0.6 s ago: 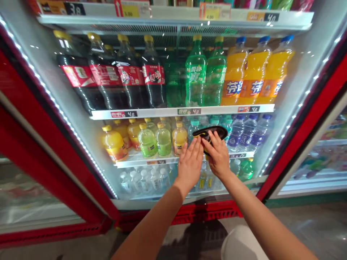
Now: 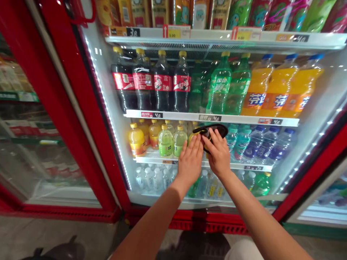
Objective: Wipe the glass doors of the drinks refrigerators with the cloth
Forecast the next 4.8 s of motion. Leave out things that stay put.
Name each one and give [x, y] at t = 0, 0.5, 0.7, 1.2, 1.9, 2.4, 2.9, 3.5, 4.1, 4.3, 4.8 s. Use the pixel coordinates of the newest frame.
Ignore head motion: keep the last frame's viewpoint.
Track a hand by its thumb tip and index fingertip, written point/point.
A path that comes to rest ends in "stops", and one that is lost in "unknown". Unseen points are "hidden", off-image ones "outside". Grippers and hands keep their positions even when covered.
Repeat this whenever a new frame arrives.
black and yellow cloth: [209, 134] [190, 138] [173, 135] [156, 128] [129, 144] [120, 143] [112, 121] [124, 102] [151, 88] [148, 96] [188, 96]
left hand: [197, 155]/[202, 140] [179, 159]/[182, 143] [166, 156]/[168, 139] [151, 153]/[150, 136] [130, 164]/[128, 149] [122, 162]/[120, 147] [114, 145]/[113, 128] [124, 131]/[122, 112] [143, 119]/[145, 100] [147, 124]/[148, 106] [180, 122]/[183, 105]
right hand: [208, 148]/[200, 136] [190, 151]/[180, 141] [175, 147]/[165, 137] [158, 143]/[146, 134] [131, 155]/[120, 149] [122, 153]/[111, 147] [115, 133]/[102, 126] [126, 118]/[113, 109] [153, 107]/[140, 96] [153, 112]/[142, 102] [191, 113]/[181, 101]

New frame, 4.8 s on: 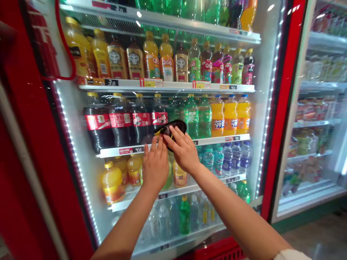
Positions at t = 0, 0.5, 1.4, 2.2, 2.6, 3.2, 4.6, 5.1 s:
black and yellow cloth: [170, 131] [202, 128] [245, 129] [260, 137] [263, 124] [259, 116] [213, 116] [200, 114]
left hand: [166, 156]/[167, 140] [196, 149]/[199, 134] [235, 147]/[240, 135] [251, 152]/[256, 140] [253, 139]/[258, 128] [251, 133]/[254, 121] [204, 129]/[212, 111] [189, 129]/[197, 109]
right hand: [175, 145]/[164, 137] [204, 141]/[195, 131] [244, 140]/[240, 130] [259, 146]/[255, 135] [263, 133]/[264, 122] [261, 127]/[257, 116] [214, 133]/[215, 114] [201, 132]/[198, 114]

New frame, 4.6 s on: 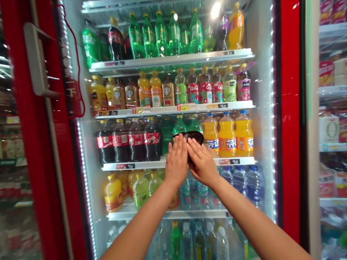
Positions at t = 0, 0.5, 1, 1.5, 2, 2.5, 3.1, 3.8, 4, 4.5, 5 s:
black and yellow cloth: [190, 142] [175, 140] [158, 137] [143, 136] [128, 141] [111, 141] [90, 144] [87, 142] [82, 119] [86, 115] [105, 116]
left hand: [183, 154]/[187, 137] [168, 153]/[170, 136] [151, 151]/[154, 134] [136, 151]/[139, 135] [121, 156]/[124, 140] [102, 157]/[107, 142] [81, 158]/[88, 143] [79, 153]/[84, 138] [74, 135]/[80, 122] [78, 130]/[84, 117] [97, 131]/[102, 117]
right hand: [194, 158]/[187, 141] [178, 158]/[169, 142] [162, 154]/[151, 140] [146, 153]/[134, 141] [131, 157]/[117, 147] [112, 158]/[98, 148] [94, 158]/[79, 149] [91, 152]/[74, 146] [87, 134]/[74, 127] [92, 131]/[79, 122] [110, 131]/[98, 122]

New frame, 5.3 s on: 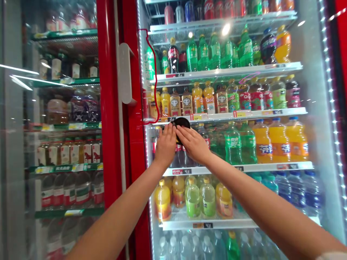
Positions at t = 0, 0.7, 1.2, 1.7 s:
black and yellow cloth: [180, 126] [216, 121] [237, 124] [250, 122]
left hand: [173, 137]/[176, 125] [205, 132]/[211, 121] [224, 135]/[231, 123] [237, 132]/[246, 119]
right hand: [184, 140]/[175, 129] [220, 134]/[209, 123] [242, 135]/[231, 126] [255, 135]/[247, 123]

